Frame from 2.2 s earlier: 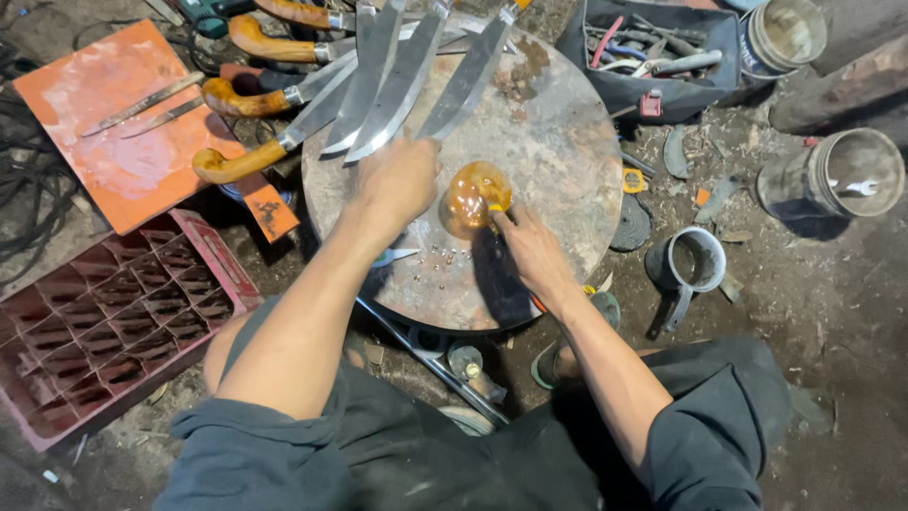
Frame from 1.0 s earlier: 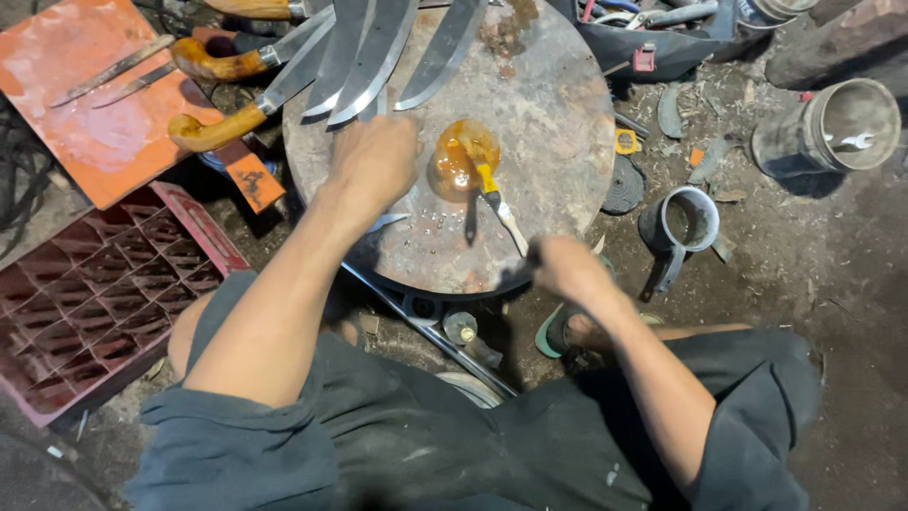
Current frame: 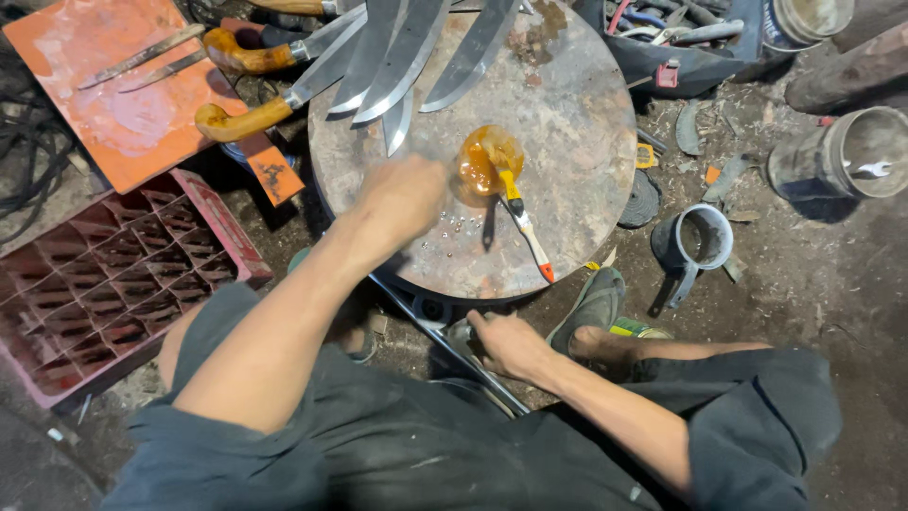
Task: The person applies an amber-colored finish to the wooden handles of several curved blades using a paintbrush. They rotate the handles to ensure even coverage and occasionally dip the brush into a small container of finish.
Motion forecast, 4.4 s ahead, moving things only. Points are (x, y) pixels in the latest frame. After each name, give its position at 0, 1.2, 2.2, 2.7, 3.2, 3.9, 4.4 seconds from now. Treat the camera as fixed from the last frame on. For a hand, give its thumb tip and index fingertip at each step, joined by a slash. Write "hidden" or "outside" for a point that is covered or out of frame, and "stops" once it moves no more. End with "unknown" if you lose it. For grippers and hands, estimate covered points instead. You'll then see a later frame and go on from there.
small clear bottle: (463, 335) (389, 168) (401, 163) (399, 164) (400, 164) (401, 165) (512, 170)
pale yellow bottle cap: hidden (579, 184) (579, 186) (578, 188) (578, 186) (577, 187) (584, 156)
left hand: (433, 192)/(432, 184) (424, 194)/(445, 146) (440, 171)/(456, 140) (442, 170)/(454, 143) (440, 177)/(451, 145) (444, 184)/(454, 142) (514, 215)/(520, 136)
right hand: (485, 355)/(472, 314) (555, 197)/(577, 176) (552, 199)/(577, 174) (551, 199)/(577, 174) (552, 200)/(578, 177) (554, 204)/(576, 181) (556, 177)/(578, 145)

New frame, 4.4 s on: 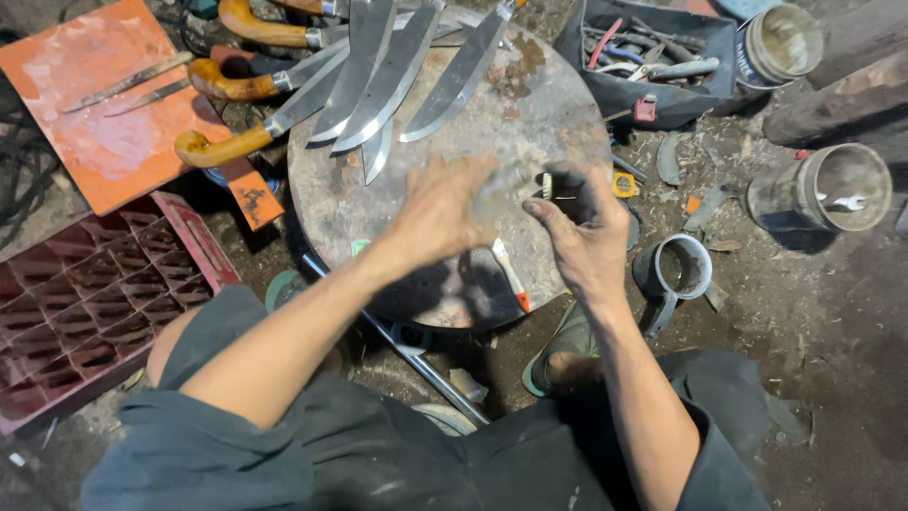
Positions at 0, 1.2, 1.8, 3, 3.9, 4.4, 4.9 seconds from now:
yellow and black paintbrush: (480, 212) (480, 212) (480, 212) (485, 188) (487, 195) (481, 203) (477, 200)
small clear bottle: (482, 196) (495, 297) (469, 362) (455, 353) stops
pale yellow bottle cap: (548, 186) (511, 287) (481, 358) (466, 359) stops
left hand: (489, 238)/(496, 160) (486, 334)/(498, 262) (469, 372)/(472, 350) (404, 210)/(411, 209) (420, 197)/(422, 194) (453, 213)/(457, 202) (447, 214)/(448, 208)
right hand: (527, 203)/(548, 172) (605, 170)/(604, 140) (495, 266)/(483, 208) (499, 178)/(500, 180) (505, 180)/(512, 185) (499, 186)/(508, 189) (490, 184)/(497, 178)

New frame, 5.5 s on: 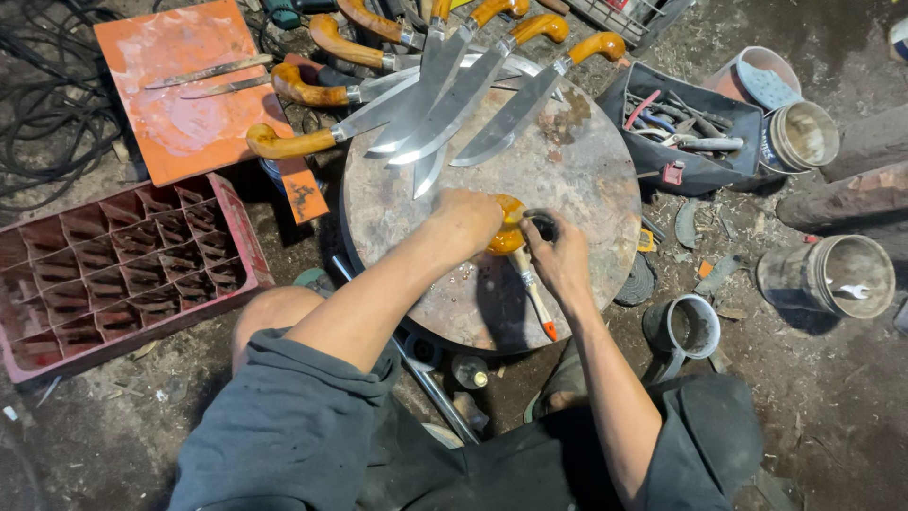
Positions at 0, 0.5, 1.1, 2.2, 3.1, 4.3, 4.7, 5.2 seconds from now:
left hand: (479, 237)/(479, 228) (476, 245)/(476, 225) (473, 251)/(476, 233) (485, 238)/(484, 232) (473, 240)/(476, 224) (473, 243)/(477, 223) (472, 243)/(472, 226) (474, 255)/(469, 225)

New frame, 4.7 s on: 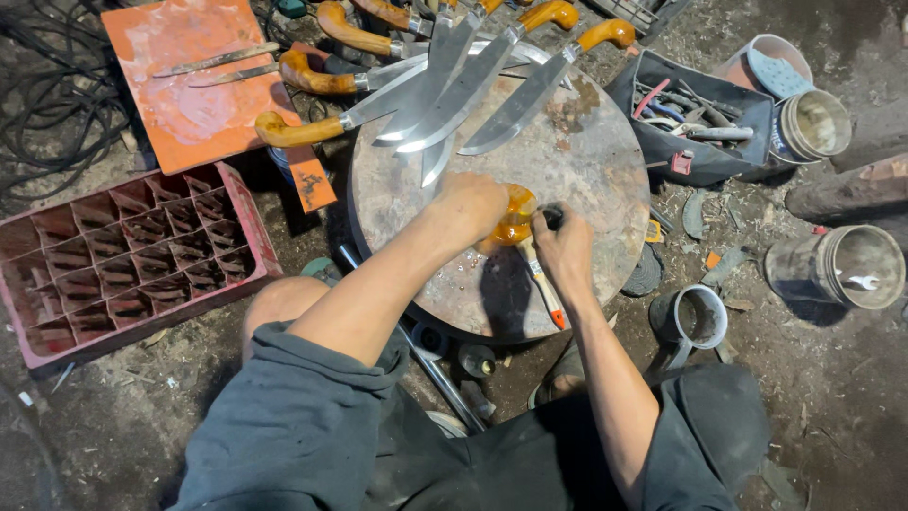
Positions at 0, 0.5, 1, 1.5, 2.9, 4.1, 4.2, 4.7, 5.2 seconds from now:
yellow and black paintbrush: (531, 217) (537, 209) (538, 212) (537, 214) (531, 243) (522, 247) (522, 247) (524, 227) (516, 229)
small clear cup of amber finish: (512, 214) (513, 216) (515, 217) (512, 218) (510, 221) (505, 229) stops
left hand: (481, 233)/(482, 216) (483, 246)/(479, 215) (486, 234)/(483, 215) (486, 237)/(486, 214) (486, 214)/(489, 210) (510, 195)/(510, 191) (519, 176)/(521, 171) (514, 170)/(503, 172) (514, 174)/(504, 175)
right hand: (537, 213)/(540, 211) (548, 211)/(551, 205) (545, 212)/(549, 207) (545, 215)/(544, 214) (554, 291)/(562, 262) (545, 266)/(568, 216) (533, 267)/(560, 218) (531, 238)/(537, 229) (514, 227)/(518, 223)

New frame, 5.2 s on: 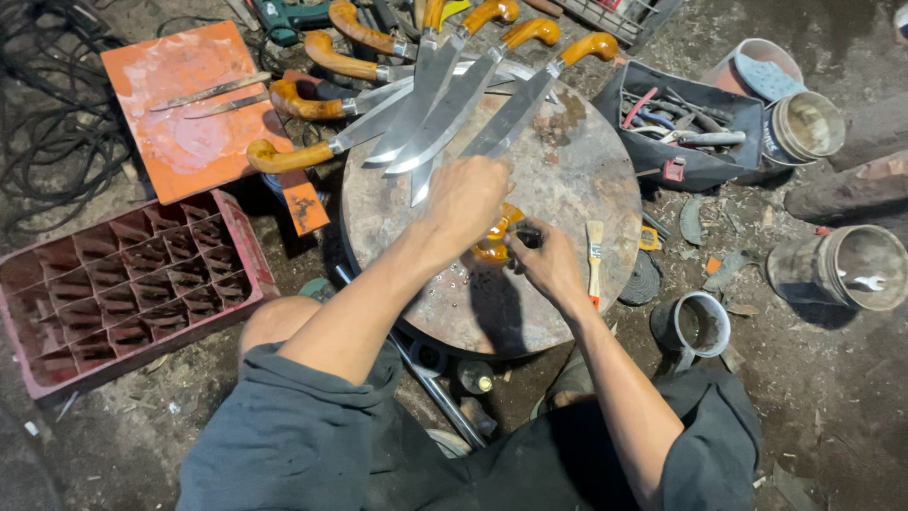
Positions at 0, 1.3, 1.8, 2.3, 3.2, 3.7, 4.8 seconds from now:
left hand: (504, 185)/(495, 187) (492, 187)/(499, 184) (490, 188)/(502, 182) (471, 178)/(484, 166) (455, 184)/(473, 172) (467, 172)/(482, 160) (519, 195)/(506, 207)
right hand: (510, 237)/(514, 232) (519, 241)/(522, 228) (521, 242)/(525, 227) (517, 263)/(509, 238) (528, 294)/(521, 231) (535, 289)/(529, 230) (556, 245)/(558, 230)

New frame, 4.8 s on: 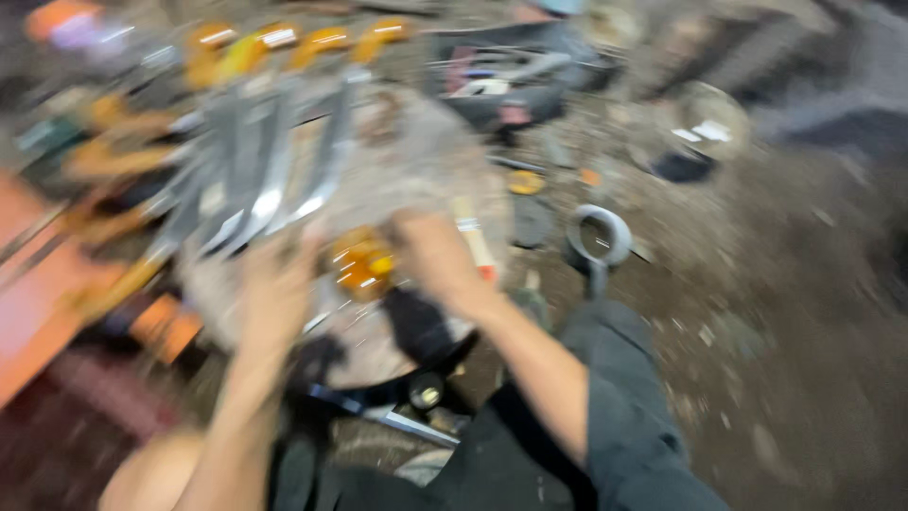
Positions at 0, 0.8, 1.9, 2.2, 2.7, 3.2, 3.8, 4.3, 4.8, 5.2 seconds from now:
yellow and black paintbrush: (382, 265) (382, 265) (382, 265) (382, 265) (382, 265) (382, 265) (382, 265) (382, 265) (382, 265) (355, 262)
left hand: (318, 228)/(322, 242) (371, 248)/(368, 231) (372, 254)/(375, 235) (370, 254)/(372, 238) (371, 256)/(373, 235) (366, 257)/(370, 234) (367, 257)/(370, 242) (366, 256)/(369, 252) (343, 236)/(345, 228) (317, 229)/(322, 218)
right hand: (397, 250)/(392, 234) (385, 258)/(383, 243) (378, 265)/(385, 257) (378, 266)/(389, 261) (378, 268)/(391, 258) (377, 266)/(391, 261) (380, 269)/(392, 263) (378, 270)/(388, 255) (407, 248)/(393, 219) (396, 308)/(352, 276)

